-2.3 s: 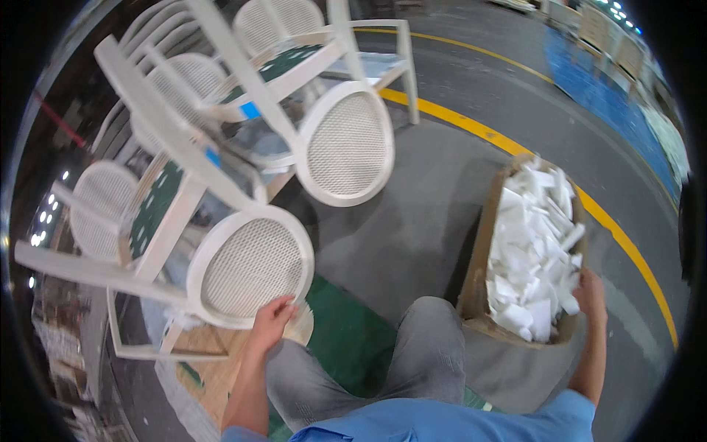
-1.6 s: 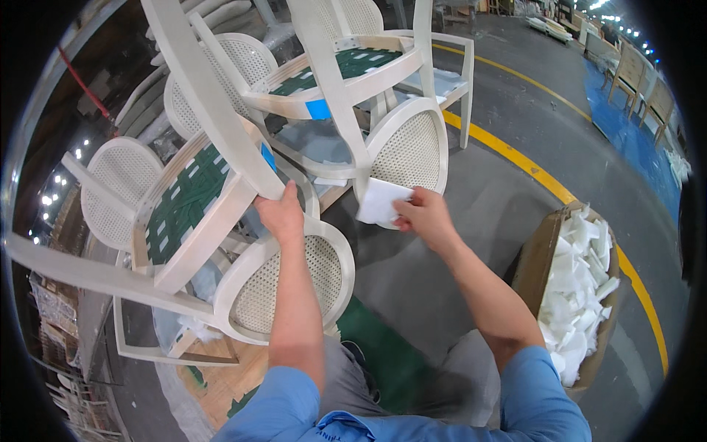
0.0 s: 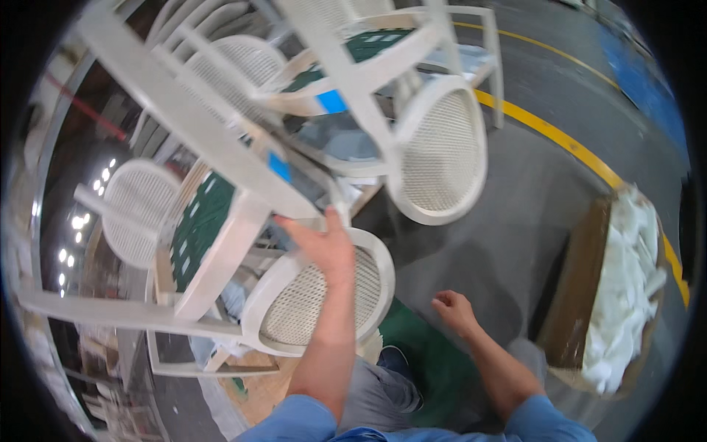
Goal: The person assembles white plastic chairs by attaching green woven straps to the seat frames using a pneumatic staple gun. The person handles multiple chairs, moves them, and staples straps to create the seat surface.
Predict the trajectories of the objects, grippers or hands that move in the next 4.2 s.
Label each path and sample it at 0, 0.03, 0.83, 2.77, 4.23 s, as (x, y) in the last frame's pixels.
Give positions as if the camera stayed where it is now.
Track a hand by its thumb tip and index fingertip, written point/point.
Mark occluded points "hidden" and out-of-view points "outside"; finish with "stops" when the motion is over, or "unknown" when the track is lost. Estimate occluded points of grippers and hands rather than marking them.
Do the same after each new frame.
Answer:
white chair with green webbed seat: (237, 243) (231, 249) (216, 248) hidden hidden
left hand: (328, 208)/(276, 213) (327, 212)/(274, 218) outside unknown
right hand: (435, 293)/(439, 285) (432, 296)/(435, 288) outside unknown

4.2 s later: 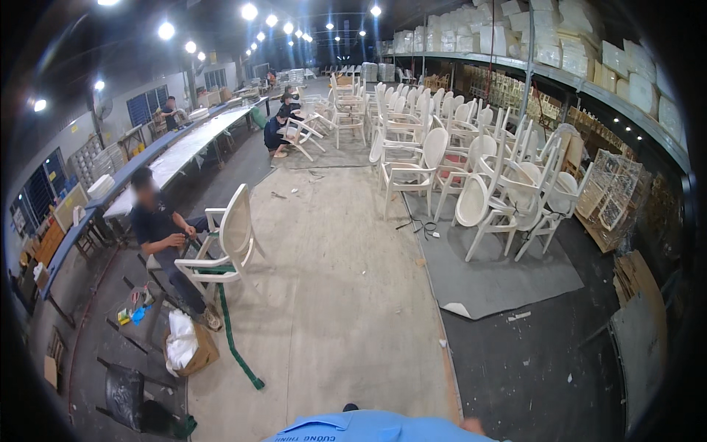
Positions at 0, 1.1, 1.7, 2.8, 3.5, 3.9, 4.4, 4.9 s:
left hand: (287, 433)/(286, 437) (294, 243)/(293, 251) (330, 193)/(329, 197) (354, 174)/(352, 178) (323, 165)/(321, 170) (371, 176)/(370, 187) (379, 182)/(379, 186) (376, 182)/(376, 188)
right hand: (465, 421)/(466, 421) (412, 258)/(411, 261) (444, 209)/(447, 212) (410, 197)/(410, 200) (416, 178)/(420, 182) (435, 150)/(441, 150) (433, 153)/(436, 156) (429, 147)/(430, 151)

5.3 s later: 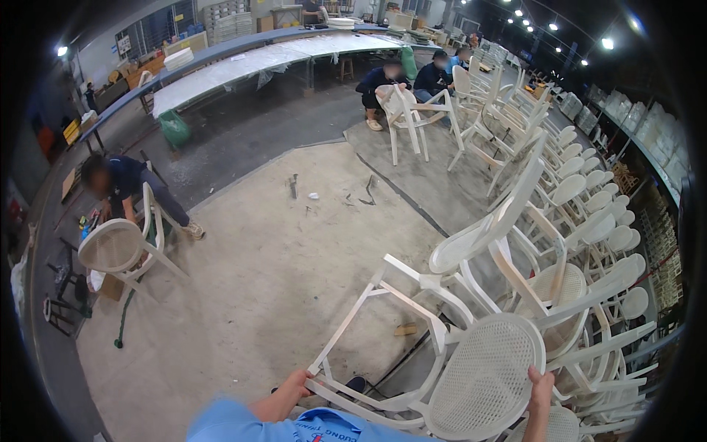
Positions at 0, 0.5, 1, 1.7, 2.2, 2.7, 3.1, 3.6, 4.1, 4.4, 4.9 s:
white cane-back armchair frame: (433, 359) (308, 347) (183, 342) (113, 366) (86, 381) (72, 364) (71, 350) (78, 345) stops
left hand: (316, 372)/(319, 372) (209, 419)/(219, 416) outside outside outside (95, 439)/(102, 439) (74, 411)/(80, 413) (61, 370)/(67, 373) (59, 359)/(63, 360) (75, 371)/(79, 374) (70, 367)/(74, 369)
right hand: (532, 368)/(529, 365) (420, 347)/(427, 337) (166, 298)/(181, 290) (67, 306)/(74, 301) (47, 328)/(51, 325) (40, 318)/(43, 317) (43, 314)/(47, 313) (54, 325)/(60, 325) (57, 338)/(62, 336) (53, 334)/(58, 331) (55, 346)/(60, 344)

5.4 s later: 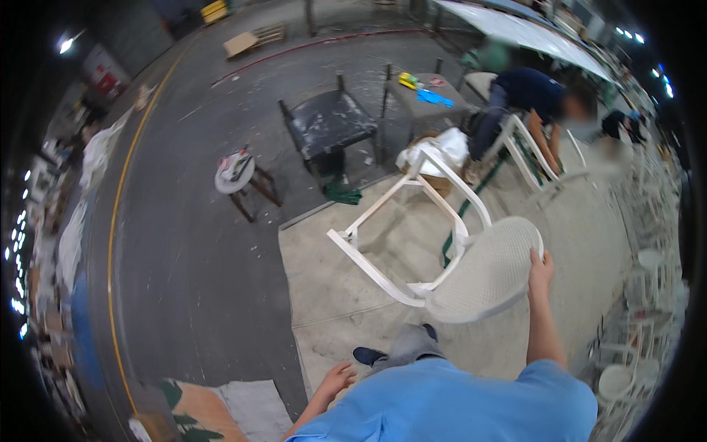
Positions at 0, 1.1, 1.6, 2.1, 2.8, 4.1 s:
white cane-back armchair frame: (447, 252) (450, 253) (450, 253) (450, 253) (449, 256) (421, 247)
left hand: (354, 368)/(353, 360) (241, 203)/(243, 206) (276, 169)/(272, 173) (320, 147)/(321, 153) (426, 167)/(438, 167) (438, 174)/(440, 176)
right hand: (534, 250)/(539, 248) (447, 306)/(467, 325) (291, 311)/(298, 318) (337, 220)/(337, 226) (333, 258)/(325, 269) (341, 252)/(336, 266)

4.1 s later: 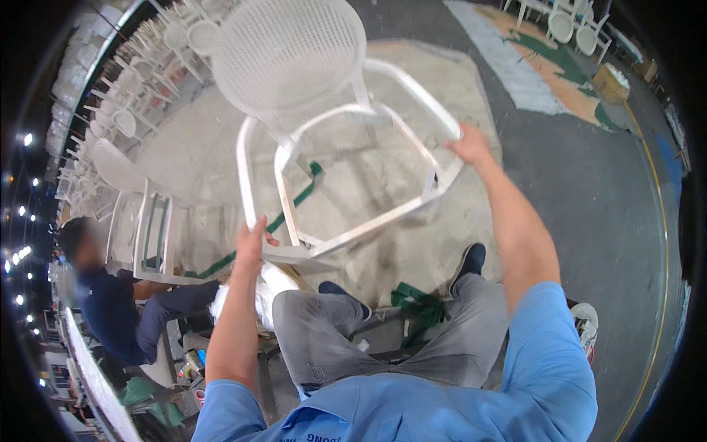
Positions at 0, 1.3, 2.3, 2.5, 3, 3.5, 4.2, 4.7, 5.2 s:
white cane-back armchair frame: (331, 122) (372, 174) (356, 171) (351, 164) (331, 155) (358, 158) stops
green woven strap: (418, 306) (418, 306) (414, 304) (411, 299) (412, 327) (417, 315) (424, 287) (430, 298) (385, 259)
left hand: (259, 219)/(259, 225) (282, 267)/(285, 270) (278, 276)/(267, 271) (276, 280)/(266, 275) (298, 265)/(290, 257) (344, 311)/(320, 285) (398, 313)/(399, 303) (397, 337)/(404, 315) (348, 295)/(344, 291)
right hand: (441, 143)/(449, 130) (463, 270)/(463, 271) (408, 322)/(409, 320) (402, 316)/(403, 314) (394, 319)/(397, 316) (403, 303)/(399, 300) (434, 335)/(418, 327) (501, 330)/(485, 243) (482, 287)/(482, 274)

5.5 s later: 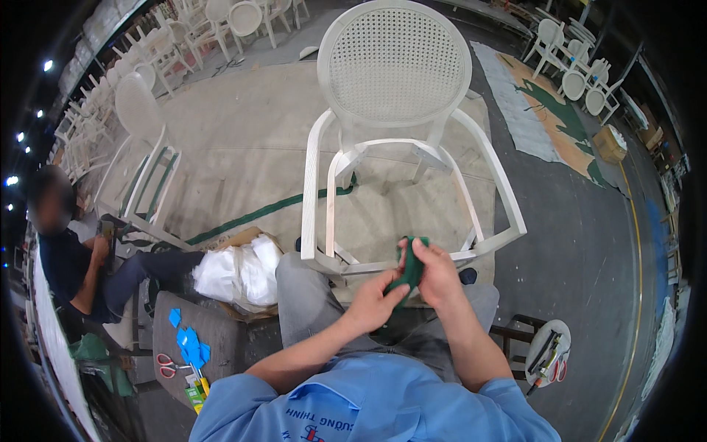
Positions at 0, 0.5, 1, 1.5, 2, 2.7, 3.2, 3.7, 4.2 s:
green woven strap: (409, 271) (396, 270) (306, 268) (337, 280) (343, 290) (390, 299) (381, 297) (379, 289) (374, 275)
left hand: (404, 287)/(403, 287) (381, 291)/(395, 295) (284, 238)/(296, 236) (324, 248)/(336, 250) (343, 273)/(345, 267) (372, 275)/(375, 274) (370, 270)/(372, 274) (372, 276)/(369, 263) (348, 252)/(347, 246)
right hand: (419, 239)/(405, 244) (387, 291)/(379, 298) (533, 236)/(542, 230) (510, 219)/(517, 209) (528, 231)/(540, 223) (391, 279)/(391, 273) (391, 282)/(390, 274) (389, 273)/(390, 267) (386, 246)/(386, 241)

